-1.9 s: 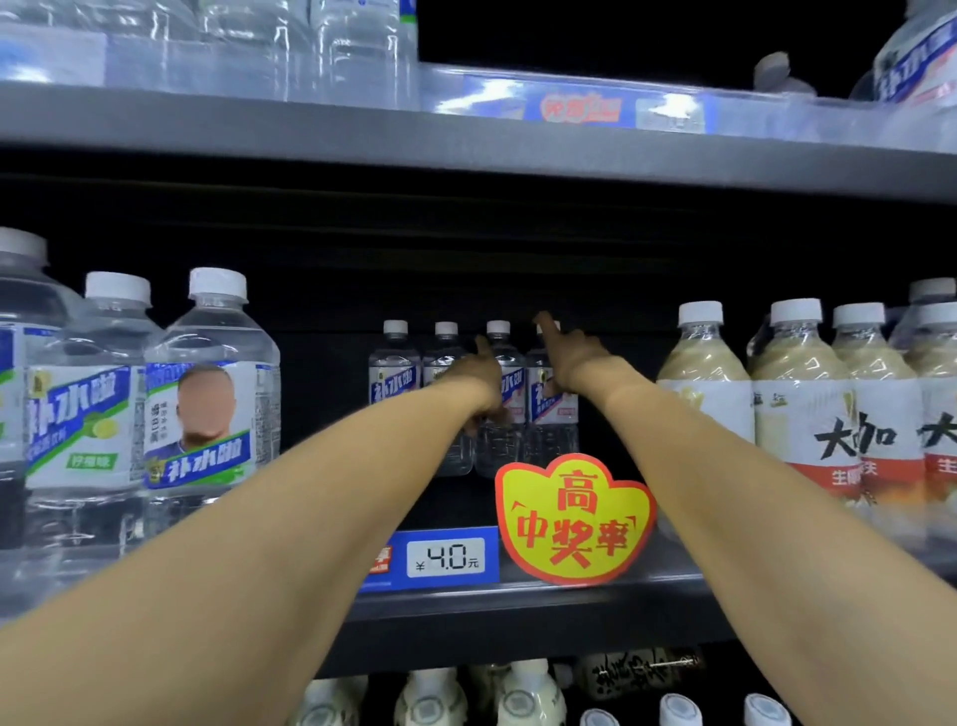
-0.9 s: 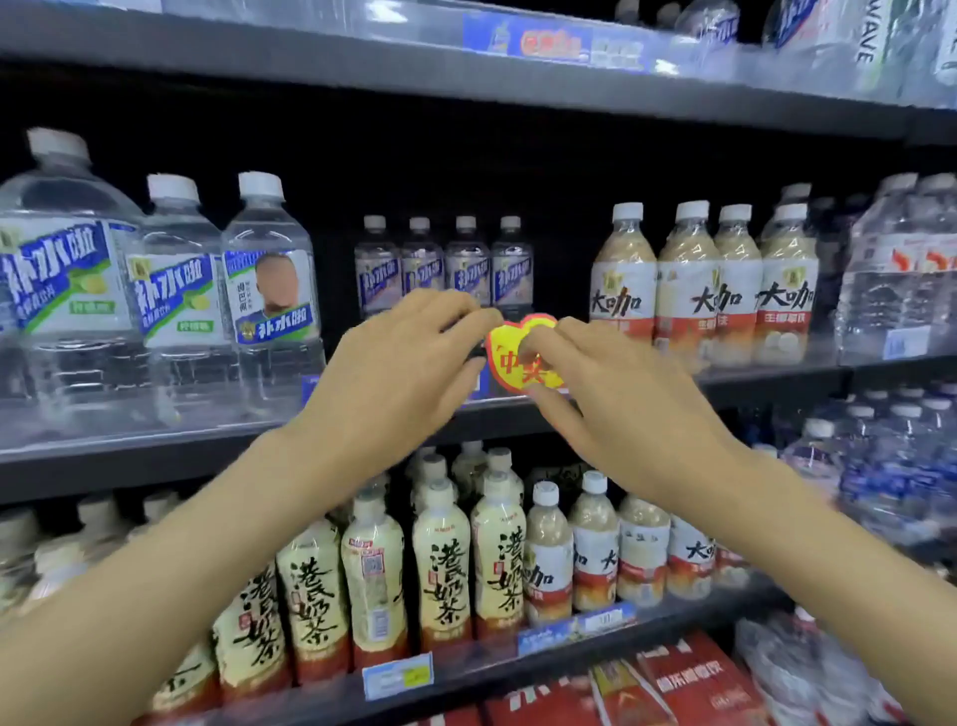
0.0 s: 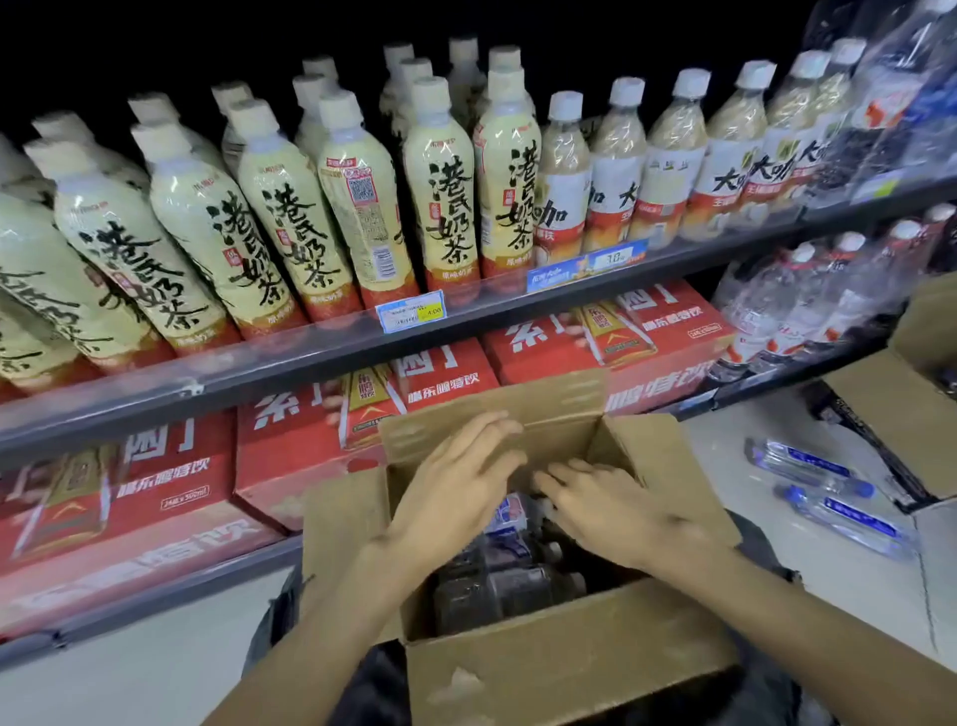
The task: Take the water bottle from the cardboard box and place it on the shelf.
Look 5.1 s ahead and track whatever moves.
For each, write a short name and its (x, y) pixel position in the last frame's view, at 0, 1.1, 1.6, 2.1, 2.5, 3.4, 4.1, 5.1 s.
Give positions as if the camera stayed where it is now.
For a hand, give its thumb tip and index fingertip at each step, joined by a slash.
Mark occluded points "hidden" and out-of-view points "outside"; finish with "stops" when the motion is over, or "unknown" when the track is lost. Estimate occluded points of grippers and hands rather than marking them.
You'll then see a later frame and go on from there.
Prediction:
clear water bottle with blue and pink label: (490, 519) (516, 559) (486, 498) (469, 492) (476, 488) (495, 145) hidden outside
clear water bottle with blue and pink label: (505, 594) (505, 594) (505, 594) (501, 590) (502, 564) (670, 251) outside outside
left hand: (499, 478)/(513, 461) (516, 591)/(516, 514) (496, 532)/(504, 455) (487, 527)/(493, 450) (489, 519)/(491, 438) (517, 200)/(487, 54) unknown
right hand: (558, 522)/(544, 490) (558, 557)/(553, 540) (557, 582)/(530, 560) (550, 579)/(521, 548) (518, 572)/(510, 544) (580, 205)/(581, 202) unknown

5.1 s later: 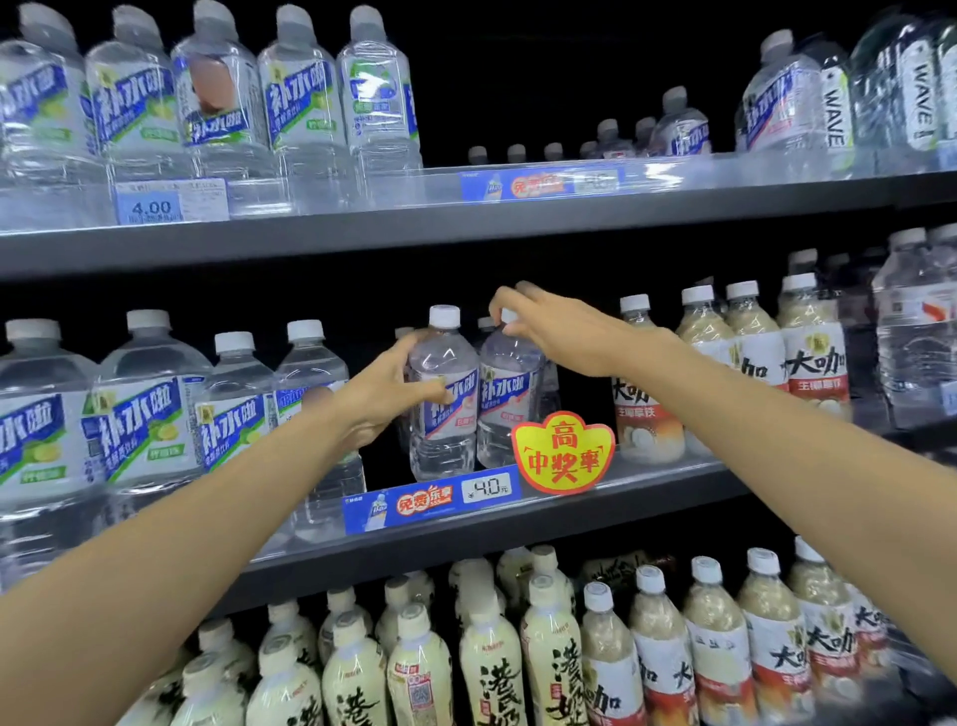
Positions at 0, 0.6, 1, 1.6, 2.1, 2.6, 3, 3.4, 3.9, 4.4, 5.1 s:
clear water bottle with blue and pink label: (443, 394) (440, 398) (448, 399) (419, 400) (420, 399) (421, 421) (421, 421) hidden hidden hidden hidden
clear water bottle with blue and pink label: (508, 389) (499, 391) (497, 390) (464, 390) (465, 391) (464, 396) (464, 396) hidden hidden hidden hidden
left hand: (449, 402)/(449, 340) (442, 375)/(436, 361) (441, 383)/(429, 343) (403, 379)/(414, 321) (411, 375)/(423, 319) (451, 366)/(464, 328) (520, 565)/(534, 530) outside outside outside outside
right hand: (507, 322)/(503, 317) (474, 385)/(460, 323) (494, 402)/(463, 327) (459, 395)/(437, 338) (462, 389)/(434, 339) (484, 371)/(482, 350) (546, 603)/(552, 583) outside outside outside outside

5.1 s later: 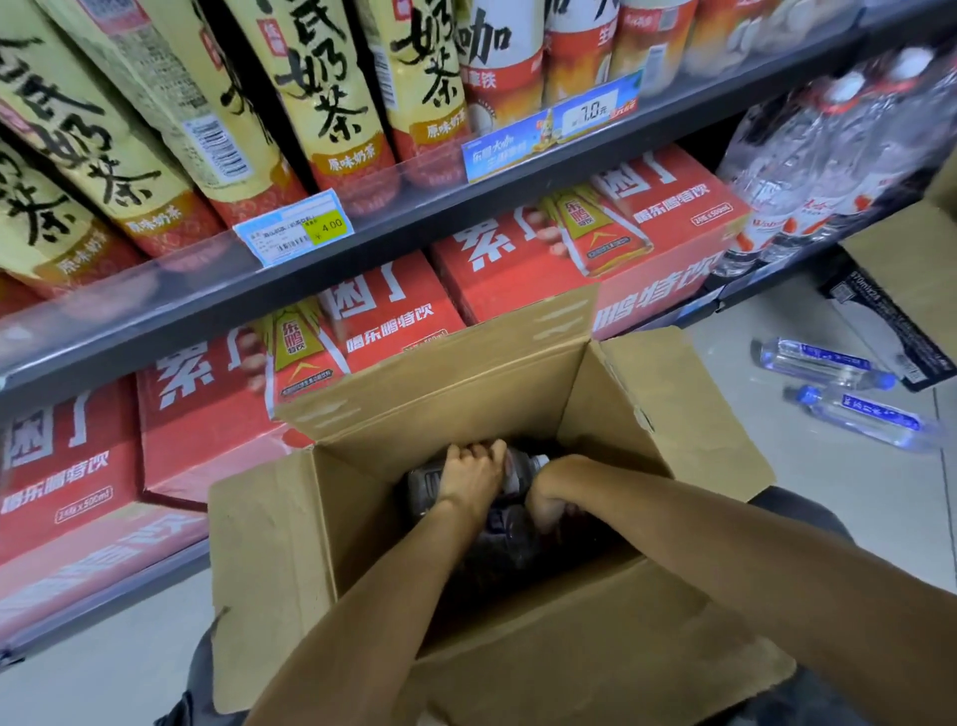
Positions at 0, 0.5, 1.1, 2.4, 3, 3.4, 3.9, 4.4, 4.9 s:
clear water bottle with blue and pink label: (467, 479) (440, 482) (436, 445) hidden hidden hidden hidden hidden hidden
clear water bottle with blue and pink label: (496, 531) (492, 527) (550, 513) hidden hidden hidden hidden hidden hidden
left hand: (487, 462)/(487, 446) (463, 501)/(505, 420) (470, 472)/(450, 317) unknown
right hand: (544, 521)/(545, 487) (511, 527)/(525, 509) (536, 457)/(602, 393) unknown

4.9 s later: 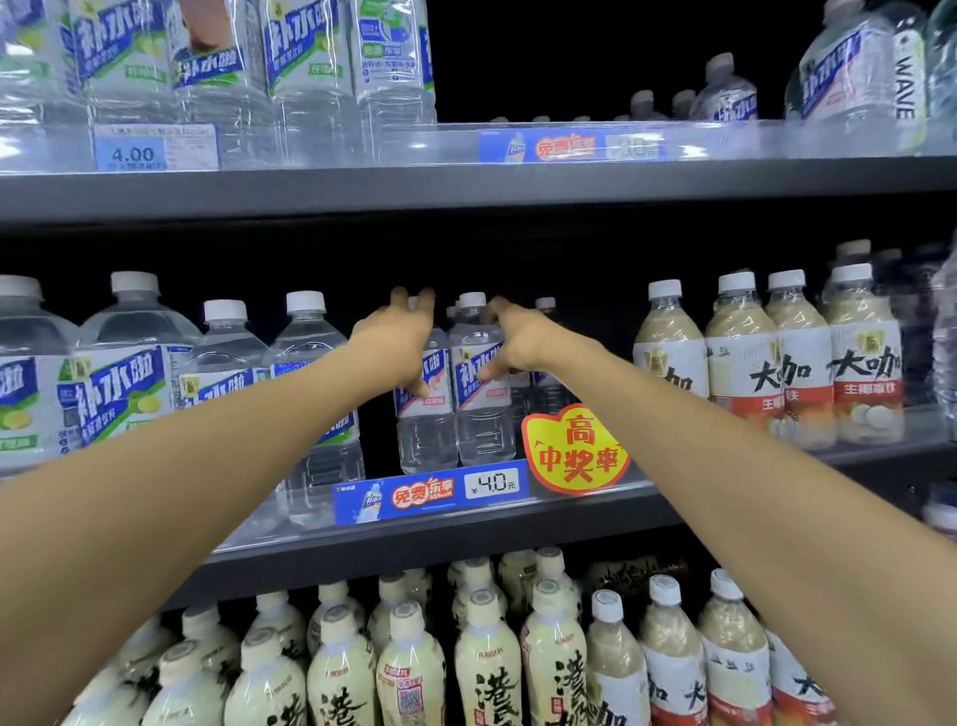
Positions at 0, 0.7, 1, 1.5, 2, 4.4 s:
clear water bottle with blue and pink label: (481, 379) (477, 381) (478, 399) stops
left hand: (422, 400)/(423, 295) (418, 384)/(430, 285) (455, 368)/(464, 313) (521, 631)/(536, 591) outside outside
right hand: (477, 379)/(489, 321) (474, 381)/(492, 328) (471, 356)/(474, 312) (530, 619)/(544, 600) outside outside

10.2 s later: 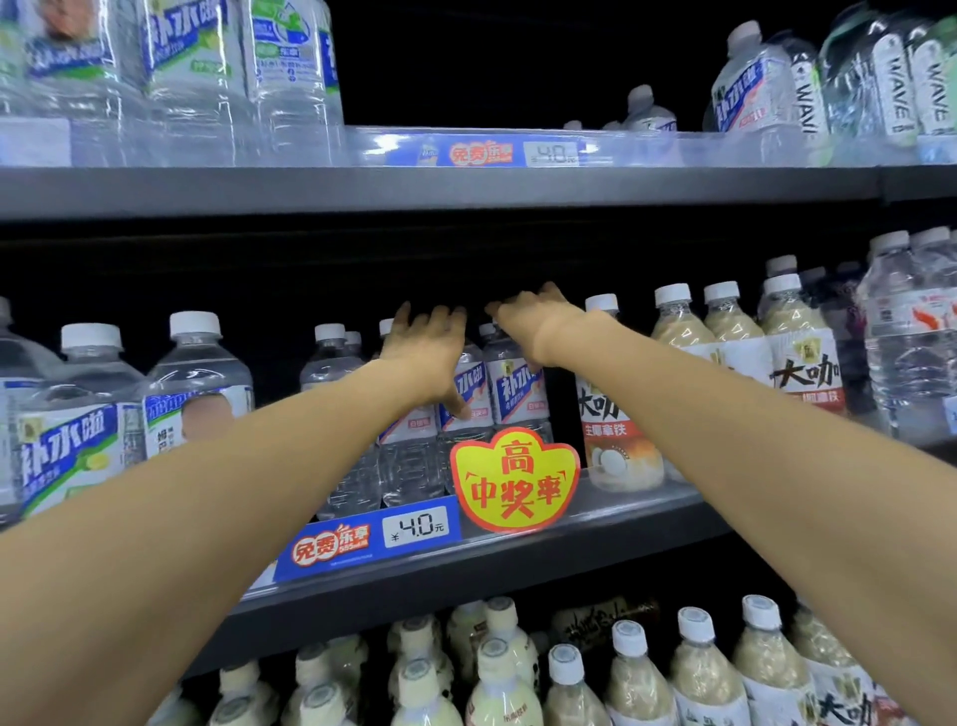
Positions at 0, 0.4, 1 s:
left hand: (470, 416)/(457, 302) (475, 364)/(483, 311) outside
right hand: (536, 357)/(494, 307) (504, 350)/(489, 315) outside

